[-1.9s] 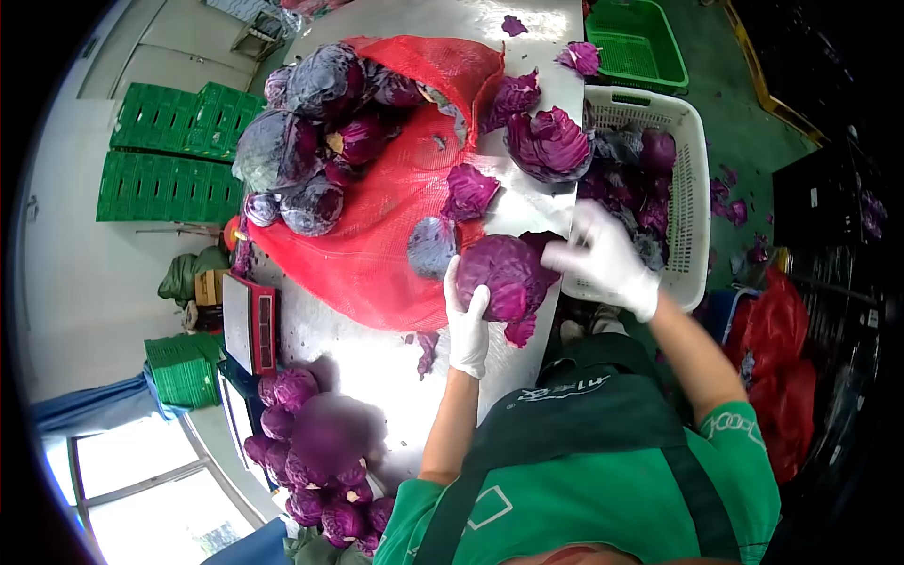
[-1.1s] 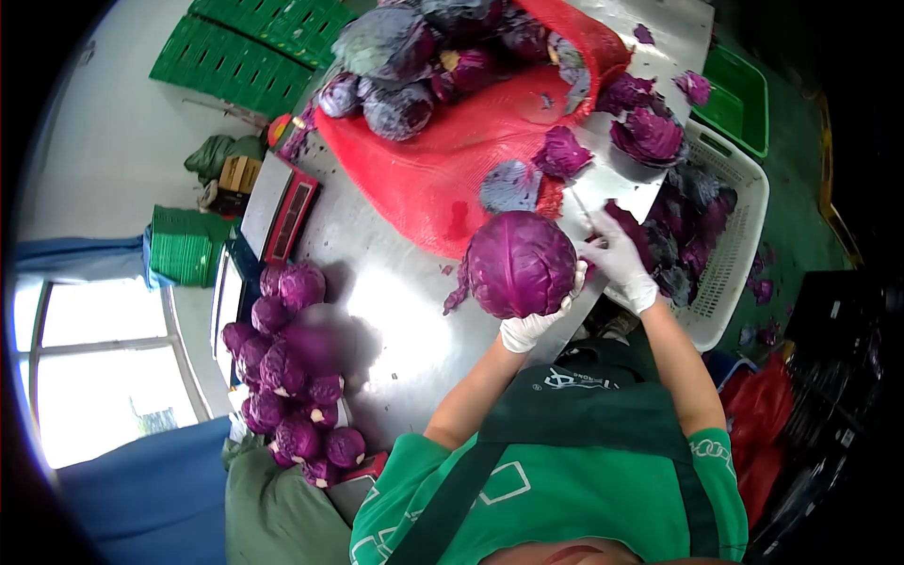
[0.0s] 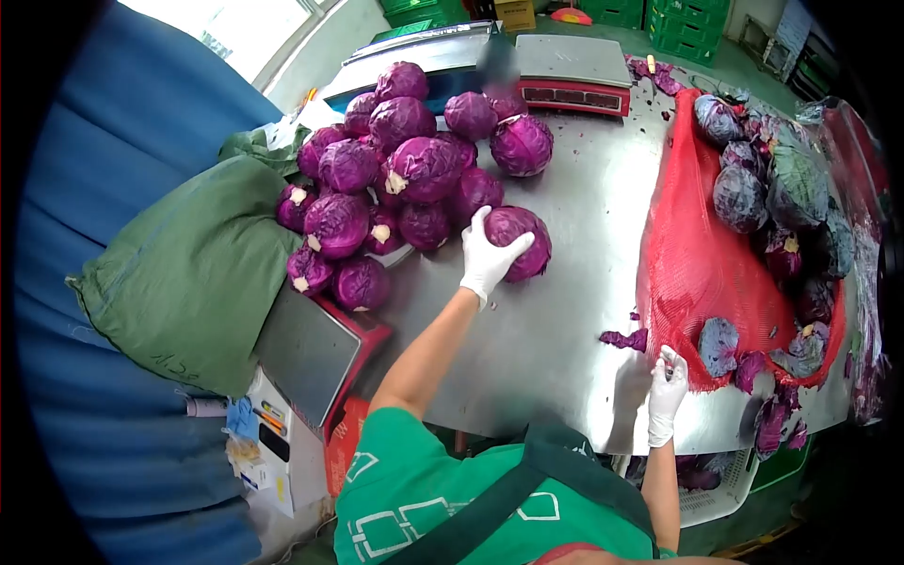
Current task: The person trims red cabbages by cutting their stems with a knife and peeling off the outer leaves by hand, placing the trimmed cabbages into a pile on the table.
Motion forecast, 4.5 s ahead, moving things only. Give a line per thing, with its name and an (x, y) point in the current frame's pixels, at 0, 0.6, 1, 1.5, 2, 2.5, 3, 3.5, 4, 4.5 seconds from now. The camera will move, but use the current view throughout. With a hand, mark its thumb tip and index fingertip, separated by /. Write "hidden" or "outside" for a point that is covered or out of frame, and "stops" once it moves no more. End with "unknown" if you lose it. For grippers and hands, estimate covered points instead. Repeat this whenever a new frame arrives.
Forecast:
peeled red cabbage: (514, 243) (543, 200) stops
red cabbage with a split stem: (718, 119) (718, 119) (718, 119) (718, 119) (718, 119) (718, 119) (748, 143) (746, 147) (742, 132) (781, 191)
curved knife with a wooden handle: hidden hidden hidden hidden hidden (816, 292) (814, 272) (795, 251) (781, 188) (832, 218)
red mesh sack: (706, 268) (706, 268) (706, 268) (729, 325) (742, 350) stops
blue-grey cabbage leaf: (718, 345) (718, 345) (717, 350) (732, 399) (768, 421) (761, 426) stops
left hand: (528, 238)/(485, 209) (565, 179)/(538, 152) (680, 232)/(654, 204) (706, 333)/(697, 327) (736, 393)/(724, 383) (737, 176)/(738, 175) (756, 117)/(724, 94) (758, 119)/(747, 126) (734, 94)/(743, 106) (806, 162)/(803, 168)
right hand: (660, 360)/(663, 349) (691, 359)/(694, 345) (712, 369)/(730, 355) (732, 424)/(734, 422) (776, 436)/(777, 433) (810, 279)/(805, 269) (804, 259)/(799, 252) (781, 240)/(774, 234) (772, 170)/(770, 161) (838, 205)/(822, 186)

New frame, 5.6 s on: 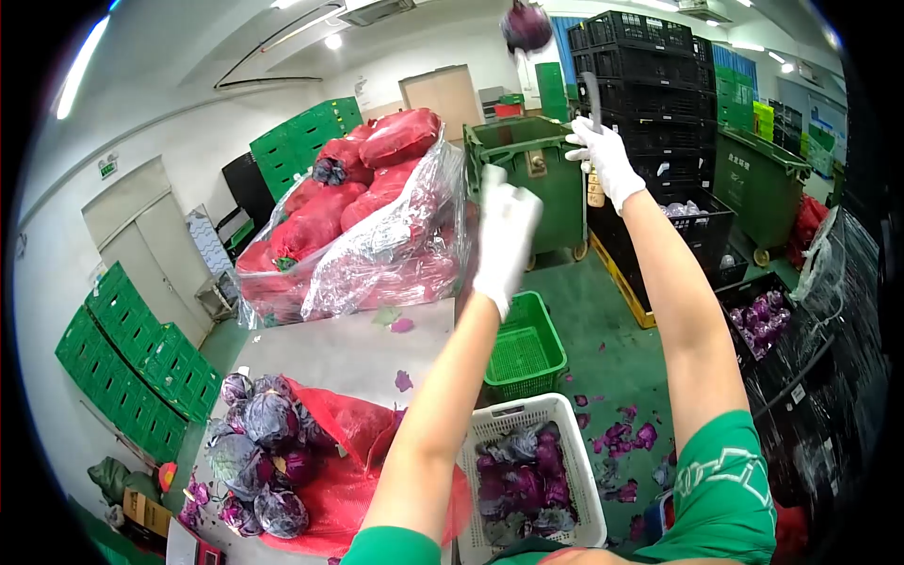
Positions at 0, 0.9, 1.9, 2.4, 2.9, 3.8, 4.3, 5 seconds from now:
round red cabbage: (281, 511) (281, 511) (281, 511) (294, 530) (316, 560) (400, 560) (400, 553) (394, 556)
curved knife with a wooden handle: (595, 138) (455, 476) (311, 497) (323, 508) (348, 545) (437, 551) (437, 552) (426, 534)
left hand: (532, 215)/(521, 190) (337, 557)/(336, 544) (227, 488)/(235, 490) (283, 544)/(270, 539) outside/(283, 556) outside/(371, 535) (400, 552)/(370, 526) (384, 547)/(368, 528)
right hand: (574, 116)/(572, 120) (436, 490)/(438, 469) (301, 504)/(298, 502) (308, 512)/(309, 501) (335, 550)/(327, 537) (439, 559)/(435, 540) (441, 557)/(446, 551) (434, 541)/(431, 530)

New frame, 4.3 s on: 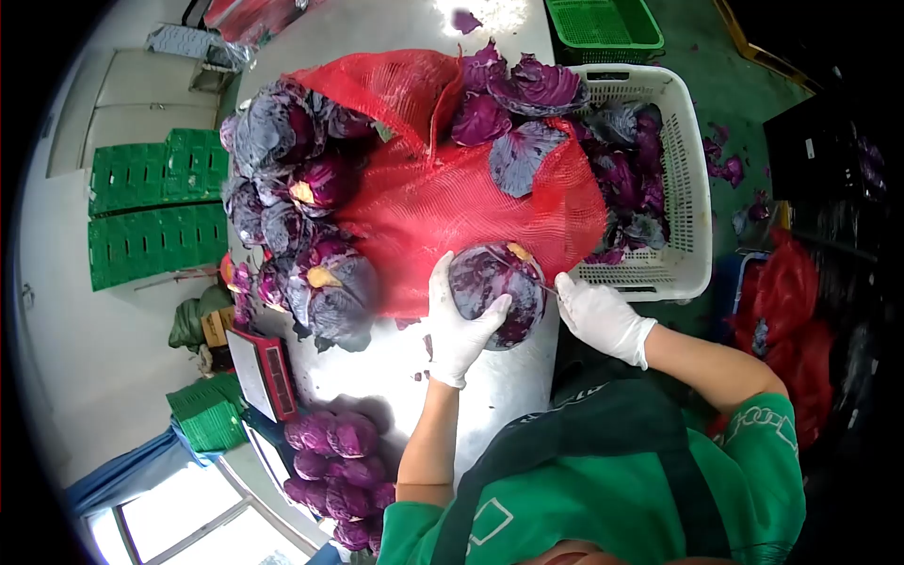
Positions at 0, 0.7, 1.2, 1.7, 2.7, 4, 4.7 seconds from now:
round red cabbage: (496, 294) (487, 298) (481, 368) (490, 382) (481, 393) (483, 386) (486, 386)
curved knife with a wooden handle: (552, 290) (530, 254) (517, 329) (507, 375) (479, 322) (535, 296) (498, 368)
cut cabbage stem end: hidden (507, 252) (417, 376) stops
purple cabbage leaf: hidden hidden hidden hidden (481, 344) (513, 315) (495, 350)
left hand: (500, 298)/(449, 255) (476, 293)/(444, 258) (456, 371)/(431, 367) (477, 384)/(444, 361) (457, 403)/(414, 397) (457, 388)/(433, 372) (461, 379)/(439, 359)
right hand: (560, 299)/(563, 287) (544, 267)/(535, 245) (523, 336)/(504, 312) (512, 383)/(502, 344) (479, 334)/(475, 312) (538, 312)/(539, 290) (501, 382)/(506, 353)

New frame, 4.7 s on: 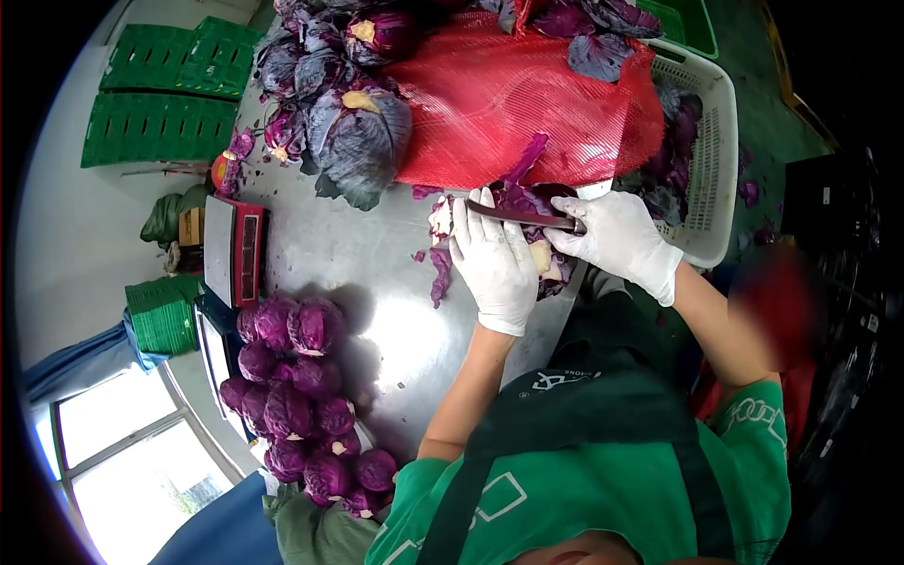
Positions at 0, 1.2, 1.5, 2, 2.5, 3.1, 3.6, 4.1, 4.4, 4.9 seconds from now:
round red cabbage: (528, 246) (532, 245) (529, 243) (521, 250) (527, 256) (510, 237) (509, 226) (518, 233) (515, 258) (489, 264)
curved knife with a wooden handle: (551, 222) (562, 242) (559, 218) (556, 164) (547, 212) (547, 235) (541, 226) (570, 139) (547, 143) (576, 119)
purple cabbage leaf: hidden hidden hidden hidden hidden hidden (509, 193) (544, 157) (535, 176) (528, 145)
left hand: (507, 222)/(485, 194) (525, 239)/(495, 203) (520, 234)/(489, 203) (518, 256)/(473, 223) (551, 262)/(487, 216) (550, 265)/(462, 207) (544, 258)/(465, 186) (545, 264)/(463, 204) (542, 305)/(463, 240) (458, 256)/(430, 233)
right hand: (554, 236)/(562, 209) (567, 254)/(569, 205) (565, 228)/(562, 195) (552, 202)/(564, 134) (564, 215)/(554, 189) (560, 250)/(547, 200) (552, 233)/(533, 182) (564, 139)/(563, 129) (531, 195)/(548, 137) (554, 151)/(576, 108)

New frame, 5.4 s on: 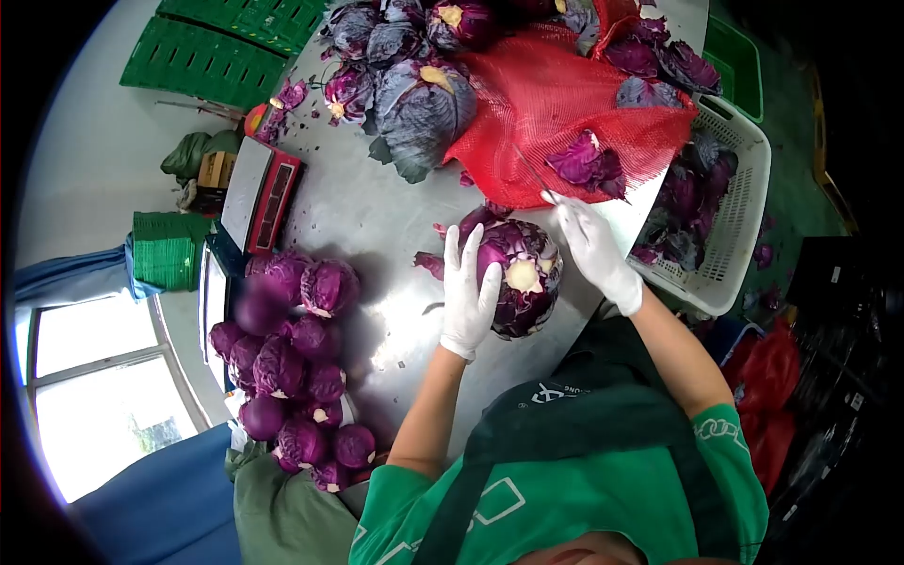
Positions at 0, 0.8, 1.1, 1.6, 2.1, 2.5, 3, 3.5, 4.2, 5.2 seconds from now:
round red cabbage: (516, 277) (511, 276) (509, 278) (511, 277) (501, 261) (504, 266) (510, 274) (516, 271) stops
curved knife with a wooden handle: (551, 195) (575, 192) (526, 252) (570, 180) (521, 210) (534, 214) (561, 261) (573, 308) (597, 309) (601, 229)
left hand: (501, 269)/(479, 229) (495, 269)/(459, 240) (501, 267)/(457, 234) (495, 269)/(467, 236) (475, 270)/(439, 251) (510, 303)/(458, 227) (533, 306)/(466, 250) (537, 301)/(464, 255) (546, 301)/(476, 259) (536, 300)/(471, 248)
right hand: (558, 208)/(550, 192) (570, 207)/(571, 184) (538, 257)/(529, 218) (557, 185)/(568, 178) (504, 226)/(516, 213) (527, 241)/(532, 214) (566, 276)/(563, 254) (577, 324)/(573, 308) (604, 317)/(595, 322) (594, 238)/(594, 223)

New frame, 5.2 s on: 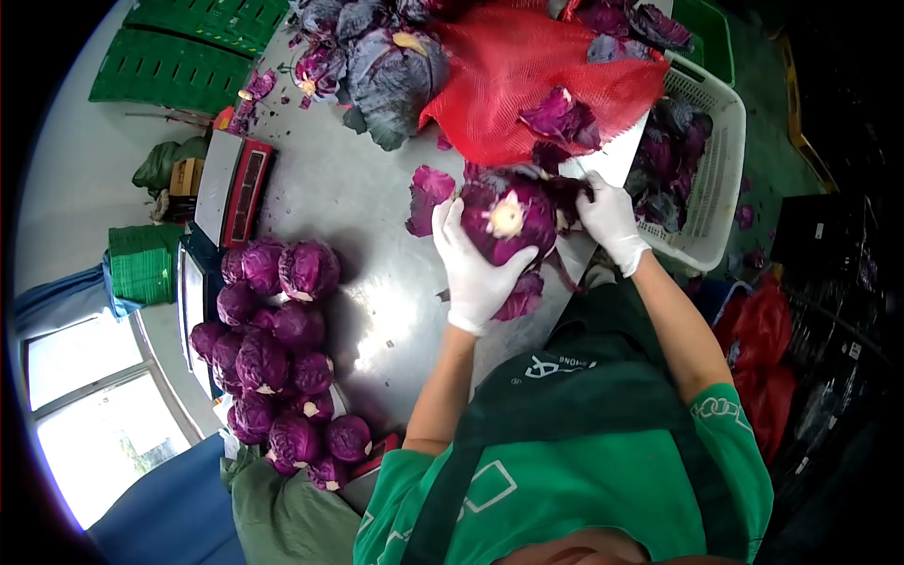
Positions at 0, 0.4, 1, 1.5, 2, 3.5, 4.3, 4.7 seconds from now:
round red cabbage: (507, 220) (498, 223) (502, 217) (506, 213) (499, 234) (506, 225) (480, 255) (473, 248)
curved knife with a wooden handle: (586, 179) (540, 155) (534, 233) (520, 194) (550, 135) (507, 134) (469, 132) (514, 209)
left hand: (529, 251)/(456, 200) (506, 262)/(449, 189) (529, 253)/(455, 194) (537, 236)/(461, 183) (521, 274)/(451, 204) (524, 267)/(477, 185) (491, 271)/(441, 223) (487, 258)/(434, 214)
right hand: (580, 187)/(578, 174) (530, 195)/(536, 156) (535, 243)/(536, 193) (538, 204)/(531, 168) (547, 136)/(546, 130) (509, 148)/(514, 140) (460, 161)/(477, 125) (496, 228)/(503, 199)

